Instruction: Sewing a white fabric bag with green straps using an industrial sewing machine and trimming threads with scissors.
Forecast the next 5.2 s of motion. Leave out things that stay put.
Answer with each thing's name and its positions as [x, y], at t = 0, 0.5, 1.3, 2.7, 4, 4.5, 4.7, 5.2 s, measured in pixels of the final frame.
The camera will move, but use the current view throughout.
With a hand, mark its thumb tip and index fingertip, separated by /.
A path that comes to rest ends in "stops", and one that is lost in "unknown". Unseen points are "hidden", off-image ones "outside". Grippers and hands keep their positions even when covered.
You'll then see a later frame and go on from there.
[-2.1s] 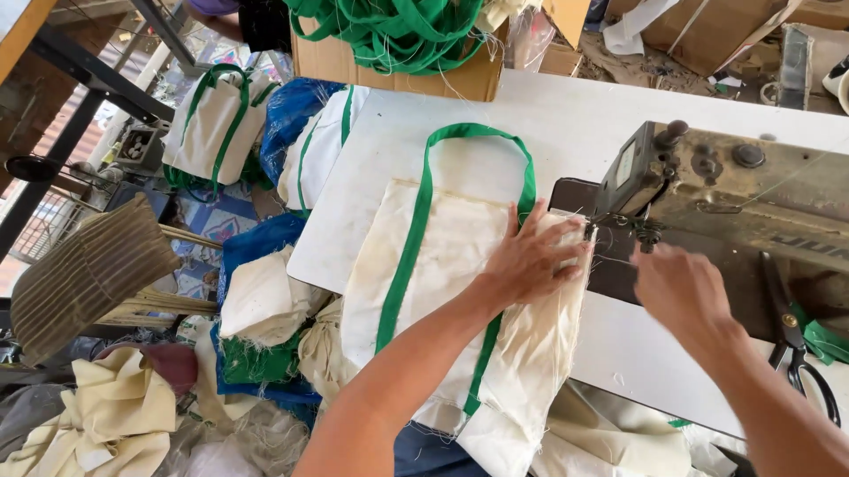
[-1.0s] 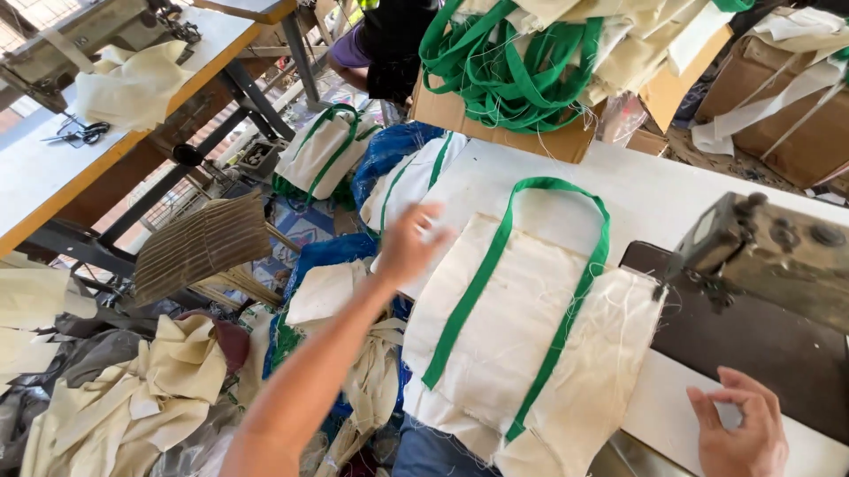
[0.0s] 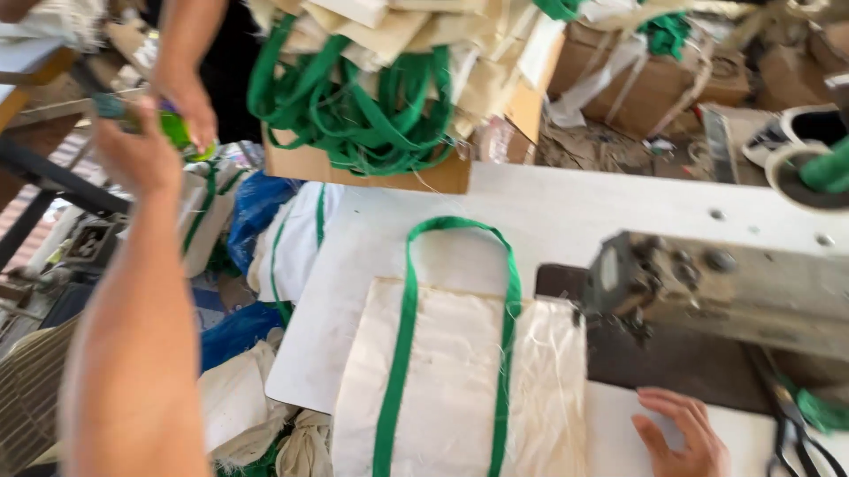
black tailor scissors: [785, 413] [785, 413] [787, 432] outside hidden hidden hidden [774, 396]
green glass soda bottle: [166, 127] [544, 461] outside outside outside [732, 473] [705, 429] [781, 474]
left hand: [144, 95]/[122, 102] outside outside outside outside outside/[829, 458] [807, 411]/[790, 395] outside/[749, 436]
right hand: [637, 410]/[641, 398] outside/[621, 445] outside outside unknown

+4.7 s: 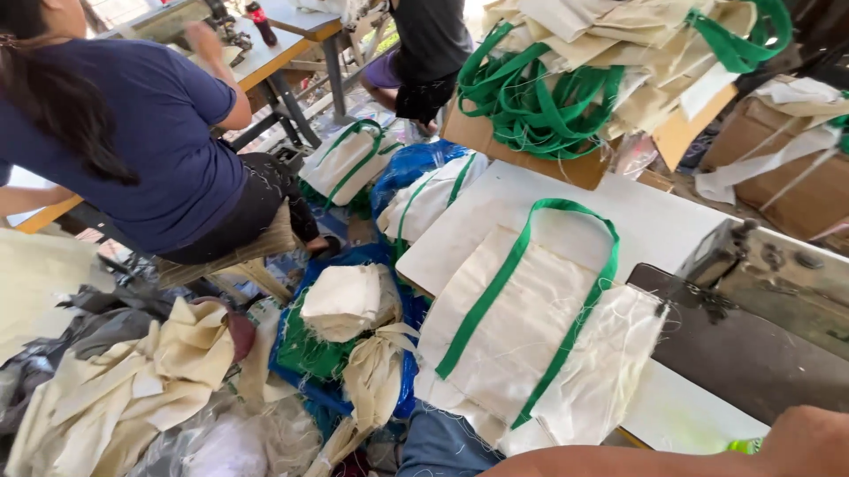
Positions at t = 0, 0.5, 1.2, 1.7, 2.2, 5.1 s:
green glass soda bottle: [746, 447] [824, 452] [818, 451] outside outside outside
left hand: outside outside/[782, 429] outside/[768, 432] outside/[740, 441] outside [567, 361]/[574, 341]

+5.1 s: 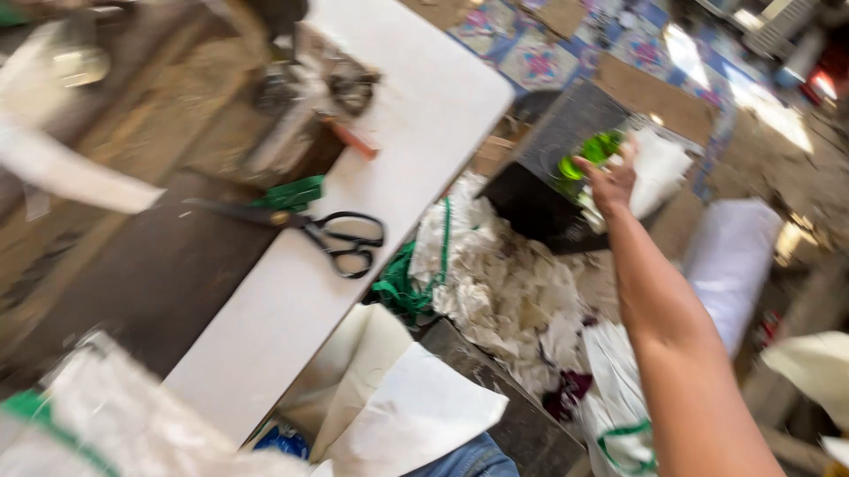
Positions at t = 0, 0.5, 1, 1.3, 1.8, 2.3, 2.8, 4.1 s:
black tailor scissors: [295, 221] [295, 221] [295, 221] [295, 221] [295, 221] [295, 221] [311, 217] [332, 202]
green glass soda bottle: [590, 159] [561, 200] [512, 266] [466, 330] stops
left hand: [194, 447]/[163, 438] outside [172, 473]/[62, 437] [123, 462]/[128, 457] outside outside outside outside
right hand: [580, 159]/[612, 155] [385, 410]/[383, 407] outside [198, 460]/[188, 438] [120, 447]/[128, 427] outside [346, 267]/[345, 245] [372, 240]/[356, 210]

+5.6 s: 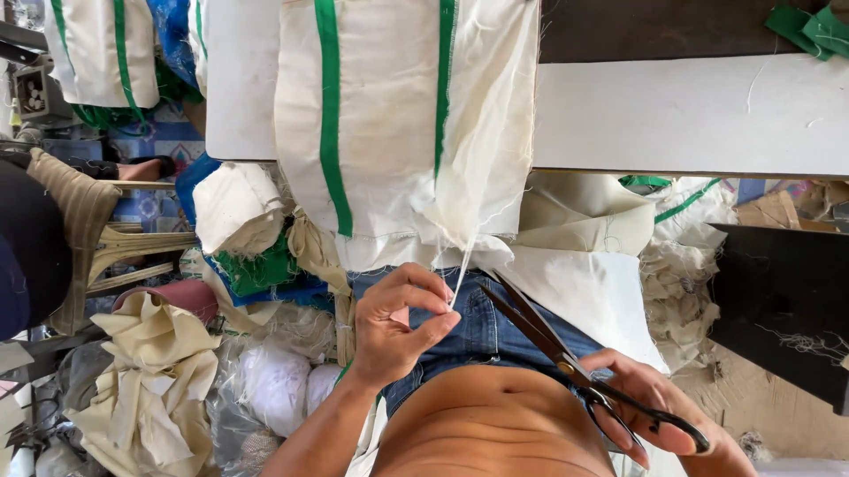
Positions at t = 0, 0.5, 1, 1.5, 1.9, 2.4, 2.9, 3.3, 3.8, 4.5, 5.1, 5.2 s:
white fabric bag with green straps: [401, 113] [401, 113] [401, 113] [401, 113] [410, 115] [418, 109] [423, 115] [428, 111] [427, 115] [424, 117] [424, 111] [423, 108]
black tailor scissors: [570, 371] [549, 331] [528, 321] [691, 222] [758, 54] [754, 65] stops
left hand: [455, 314]/[443, 317] [458, 326]/[445, 328] [440, 324]/[428, 325] [215, 315]/[174, 305] [498, 253]/[506, 222] [483, 246]/[488, 246] [486, 245]/[492, 247] [497, 247]/[501, 248] [479, 244]/[485, 246] [496, 248]/[503, 251] [514, 253]/[504, 253] [505, 246]/[501, 253]
right hand: [689, 442]/[571, 368] [637, 402]/[548, 329] [570, 395]/[524, 320] [696, 286]/[707, 235] [740, 121]/[750, 106] [502, 205]/[510, 197] [508, 243]/[506, 239] [510, 252]/[510, 225] [514, 253]/[540, 213] [516, 264]/[520, 225] [517, 269]/[502, 248] [514, 267]/[499, 246]

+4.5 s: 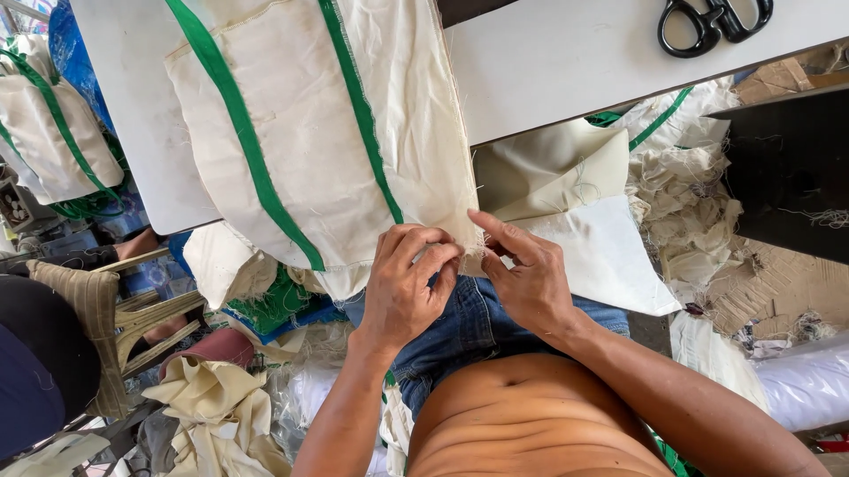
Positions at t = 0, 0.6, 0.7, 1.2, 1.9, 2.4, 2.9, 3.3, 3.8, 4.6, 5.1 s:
white fabric bag with green straps: [338, 133] [333, 125] [331, 123] [330, 114] [289, 176] [302, 144] [299, 143] [296, 133] [291, 133] [296, 123] [289, 91]
left hand: [454, 251]/[460, 252] [476, 248]/[462, 254] [464, 244]/[460, 254] [442, 239]/[448, 252] [430, 261]/[439, 274] [423, 256]/[432, 255] [410, 249]/[420, 265] [407, 245]/[420, 265] [410, 247]/[424, 265] [372, 158]/[376, 160] [421, 79]/[406, 81]
right hand: [488, 252]/[475, 214] [487, 260]/[464, 244] [482, 260]/[458, 244] [470, 251]/[444, 249] [470, 200]/[424, 202] [445, 72]/[427, 72] [439, 104]/[441, 100] [441, 81]/[438, 102] [420, 75]/[408, 84] [432, 80]/[436, 100] [425, 95]/[434, 103]

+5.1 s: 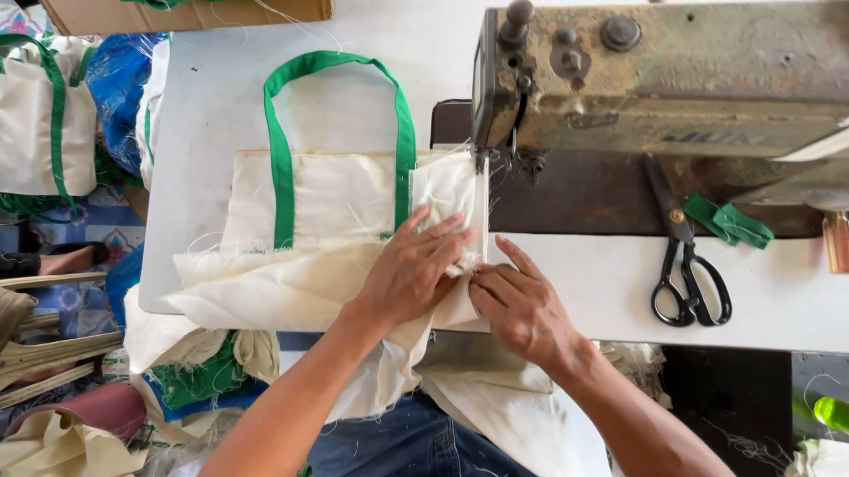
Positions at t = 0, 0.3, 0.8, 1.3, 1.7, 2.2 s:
white fabric bag with green straps: [352, 245] [351, 224] [339, 200] [315, 205] [322, 236] [337, 234]
left hand: [464, 265]/[451, 263] [470, 248]/[456, 241] [461, 228]/[441, 226] [413, 227]/[406, 233] [417, 326]/[416, 353] [444, 341]/[435, 350]
right hand: [470, 290]/[472, 293] [472, 266]/[473, 271] [467, 235]/[470, 247] [485, 206]/[479, 217] [494, 191]/[472, 205] [474, 203]/[478, 215]

